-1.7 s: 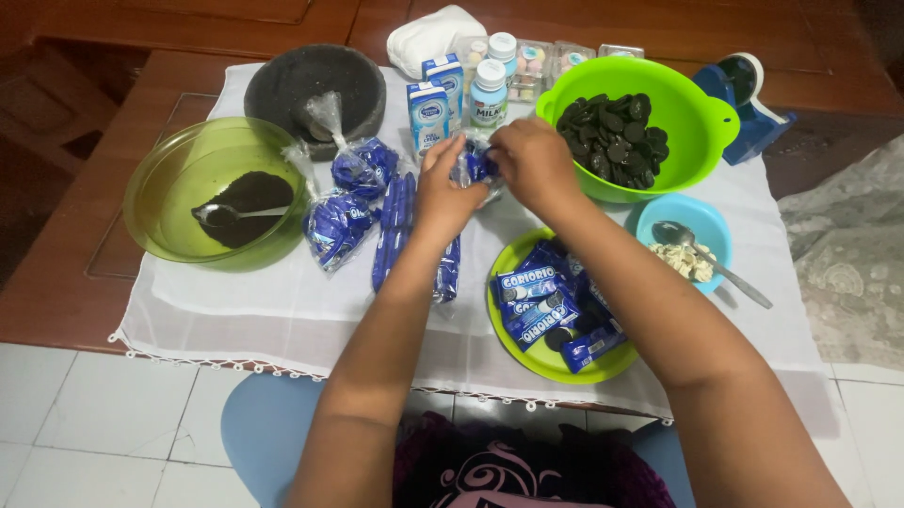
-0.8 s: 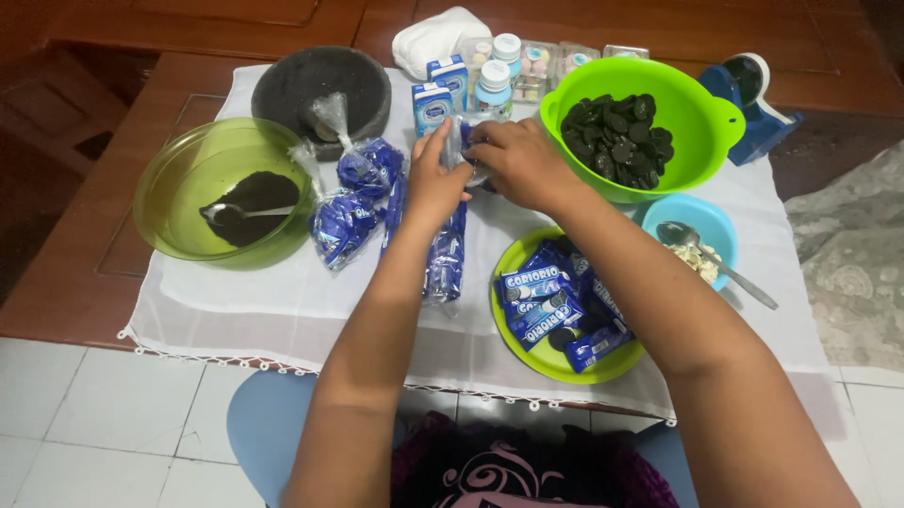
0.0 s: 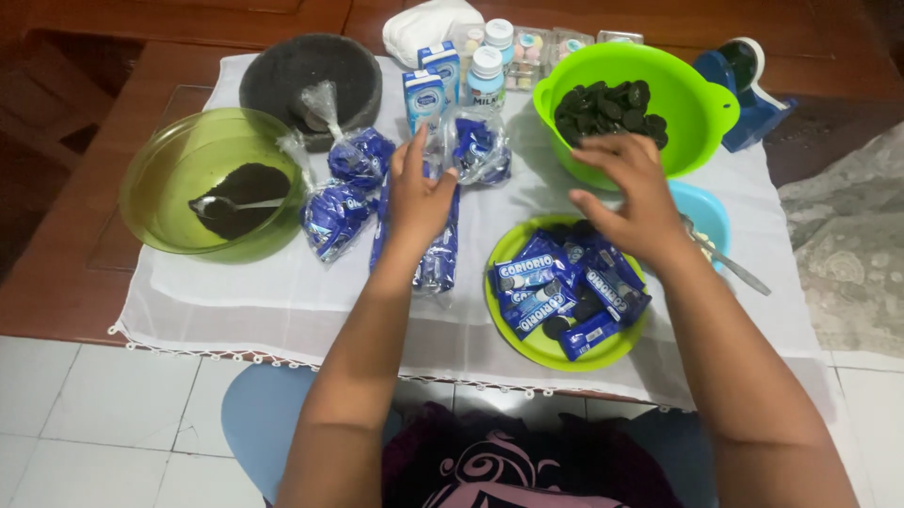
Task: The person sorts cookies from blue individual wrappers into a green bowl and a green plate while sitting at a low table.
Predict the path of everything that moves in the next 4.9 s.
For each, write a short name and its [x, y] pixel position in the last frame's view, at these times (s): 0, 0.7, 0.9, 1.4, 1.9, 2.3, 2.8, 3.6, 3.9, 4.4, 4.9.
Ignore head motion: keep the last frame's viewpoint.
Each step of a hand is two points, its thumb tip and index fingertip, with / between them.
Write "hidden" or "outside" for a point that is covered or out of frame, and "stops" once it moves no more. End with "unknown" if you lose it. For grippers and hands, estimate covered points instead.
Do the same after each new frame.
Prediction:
blue Goriorio cookie packet: [610, 286] [610, 286] [608, 275] [598, 266] [588, 253] [575, 246] [566, 240] [529, 233] [532, 241] [549, 249] [573, 251]
left hand: [450, 175]/[424, 129] [544, 268]/[544, 247] [545, 267]/[545, 248] [575, 256]/[573, 223] [575, 263]/[577, 226] [584, 220]/[585, 203] [566, 213]/[570, 212] [511, 185]/[516, 193] [522, 196]/[522, 201] [536, 209]/[537, 219] [547, 227]/[546, 240]
right hand: [572, 196]/[571, 156] [594, 300]/[608, 266] [599, 295]/[614, 275] [603, 271]/[594, 263] [601, 243]/[603, 225] [592, 223]/[592, 207] [574, 212]/[572, 210] [628, 272]/[620, 275] [635, 263]/[619, 253] [565, 281]/[563, 270] [608, 264]/[614, 262]

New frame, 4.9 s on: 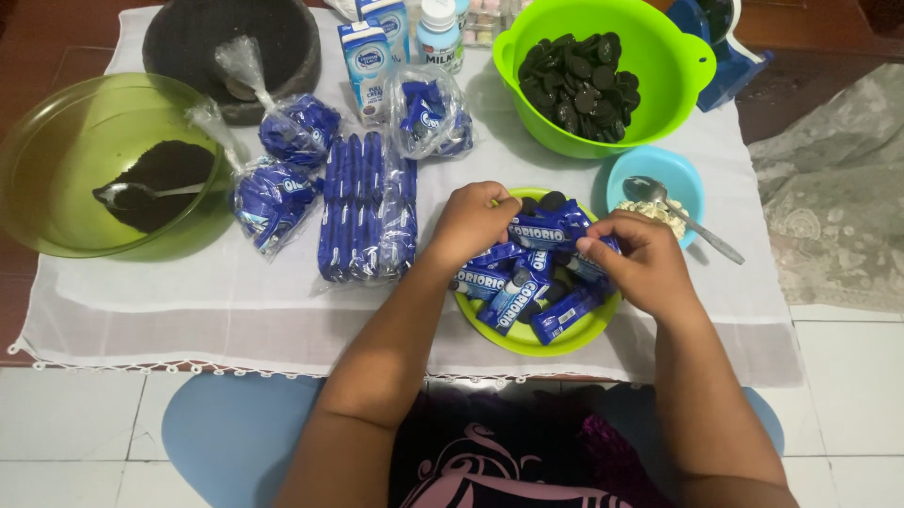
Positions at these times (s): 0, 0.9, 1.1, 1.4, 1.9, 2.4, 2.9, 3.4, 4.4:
blue Goriorio cookie packet: [544, 231] [496, 188] [485, 203] [480, 213] [465, 215] [448, 218] [430, 220] stops
blue Goriorio cookie packet: [514, 299] [514, 299] [517, 300] [548, 286] [570, 208] [546, 204] [560, 222] [546, 208] [548, 239]
left hand: [515, 204]/[515, 218] [486, 164]/[483, 146] [483, 168]/[485, 152] [496, 166]/[501, 156] [533, 181]/[542, 199] [539, 201]/[538, 184] [544, 241]/[547, 222] [534, 190]/[538, 184] [561, 219]/[565, 215]
right hand: [582, 243]/[588, 240] [553, 278]/[550, 259] [540, 290]/[546, 277] [572, 274]/[571, 270] [592, 228]/[604, 224] [571, 233]/[580, 214] [616, 207]/[616, 209] [583, 215]/[604, 186] [571, 219]/[563, 219]

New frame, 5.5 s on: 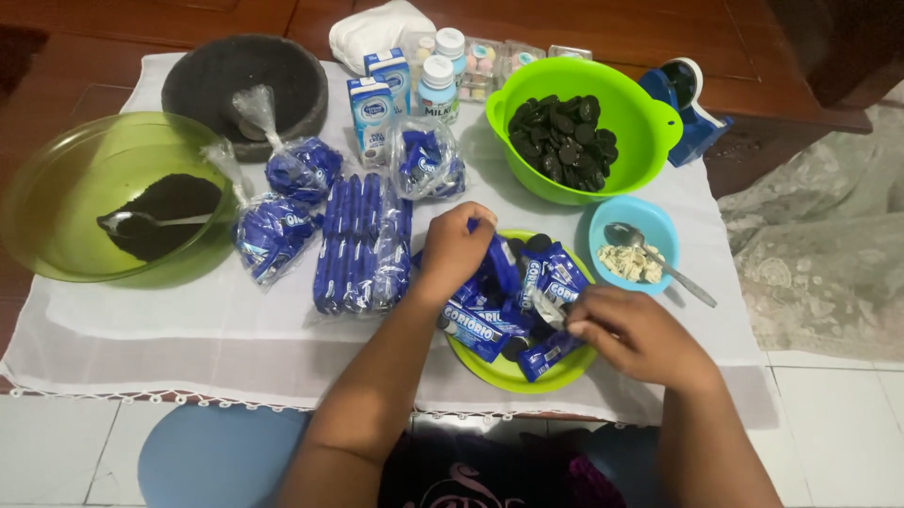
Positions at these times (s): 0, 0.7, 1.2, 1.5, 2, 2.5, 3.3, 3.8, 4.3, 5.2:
blue Goriorio cookie packet: [501, 264] [477, 239] [486, 250] [478, 261] [476, 288] hidden hidden hidden hidden hidden
blue Goriorio cookie packet: [531, 282] [531, 282] [531, 282] [519, 294] [549, 256] [512, 221] [518, 231] [509, 250] [499, 276] [513, 263]
left hand: [489, 223]/[496, 222] [468, 210]/[469, 187] [492, 221]/[499, 205] [487, 198]/[499, 202] [515, 224]/[519, 244] [521, 238]/[502, 175] [502, 211]/[502, 205] [527, 237]/[532, 237] [525, 235]/[527, 244] [530, 248]/[540, 242]
right hand: [571, 327]/[571, 332] [575, 256]/[569, 265] [548, 258]/[551, 258] [535, 264]/[541, 265] [595, 229]/[600, 235] [524, 282]/[536, 262] [566, 241]/[581, 224] [540, 241]/[538, 232] [539, 245]/[533, 251] [546, 236]/[548, 252]

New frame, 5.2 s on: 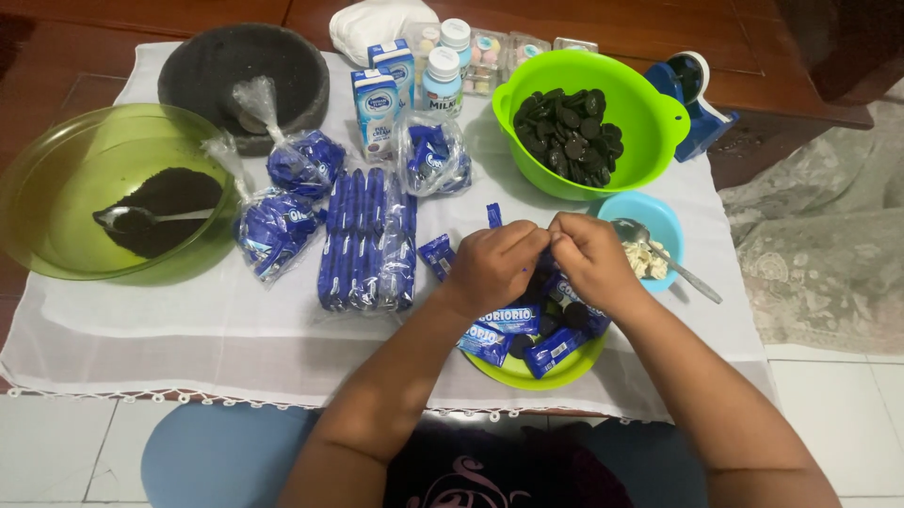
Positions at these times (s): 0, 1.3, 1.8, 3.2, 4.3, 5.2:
blue Goriorio cookie packet: [542, 265] [506, 272] [514, 279] [490, 267] hidden hidden
blue Goriorio cookie packet: [580, 299] [580, 299] [580, 299] [560, 276] [548, 258] [551, 253]
left hand: [538, 245]/[548, 239] [496, 223]/[499, 225] [500, 240]/[502, 237] [507, 210]/[504, 200] [551, 271]/[544, 259] [545, 246]/[545, 235]
right hand: [554, 232]/[555, 248] [571, 360]/[556, 357] [610, 304]/[616, 309] [558, 291]/[565, 275] [561, 247]/[568, 227] [566, 250]/[566, 239]

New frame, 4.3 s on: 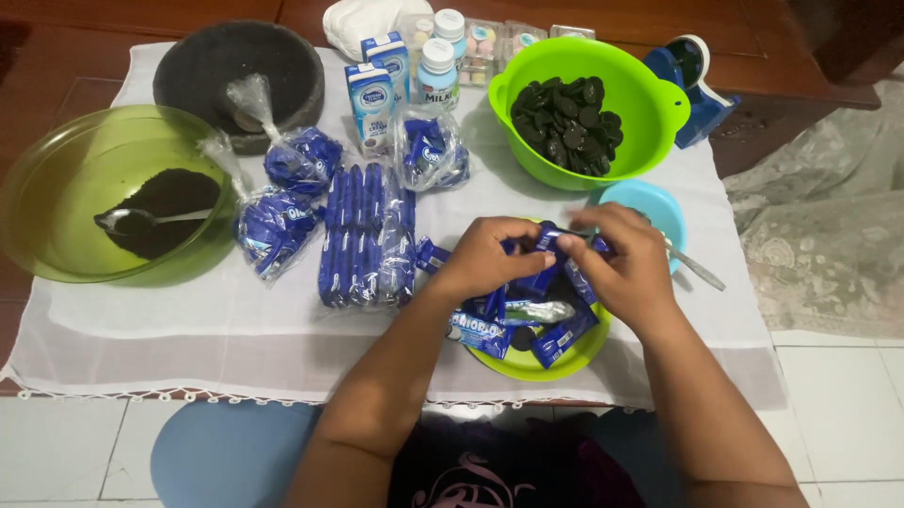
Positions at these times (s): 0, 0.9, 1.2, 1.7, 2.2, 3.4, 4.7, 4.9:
blue Goriorio cookie packet: [548, 248] [551, 243] [549, 257] [552, 254] [538, 270] [513, 262] [477, 252] [483, 261]
blue Goriorio cookie packet: [581, 281] [581, 281] [581, 281] [581, 281] [581, 281] [581, 281] [570, 258] [570, 257]
left hand: [552, 262]/[545, 250] [545, 237]/[546, 226] [548, 242]/[555, 238] [544, 241]/[562, 232] [534, 223]/[539, 228] [501, 217]/[506, 219] [483, 204]/[485, 187] [500, 205]/[506, 196]
right hand: [561, 238]/[568, 217] [566, 240]/[567, 229] [562, 250]/[566, 244] [566, 234]/[555, 246] [557, 233]/[548, 233] [594, 322]/[589, 320] [574, 281]/[582, 253] [574, 277]/[585, 249]

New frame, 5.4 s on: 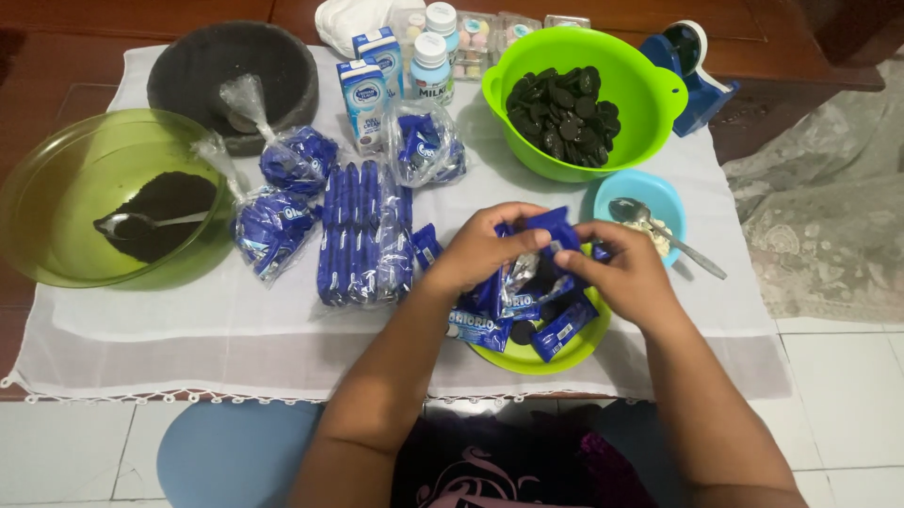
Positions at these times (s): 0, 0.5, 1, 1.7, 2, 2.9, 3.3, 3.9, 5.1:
blue Goriorio cookie packet: [494, 286] [494, 268] hidden hidden hidden hidden hidden hidden hidden
blue Goriorio cookie packet: [552, 237] [540, 206] [534, 235] [510, 245] [492, 234] [510, 246] [533, 258] [537, 262] [484, 226]
left hand: [550, 236]/[548, 214] [510, 193]/[503, 194] [549, 231]/[557, 216] [506, 201]/[511, 207] [467, 184]/[474, 188] [487, 204]/[497, 205] [512, 224]/[519, 220] [524, 217]/[517, 234] [487, 201]/[486, 178]
right hand: [556, 261]/[564, 240] [566, 233]/[582, 227] [559, 229]/[557, 225] [529, 232]/[530, 234] [557, 312]/[535, 284] [542, 287]/[519, 269] [550, 288]/[547, 269] [575, 278]/[575, 258] [484, 253]/[483, 235]

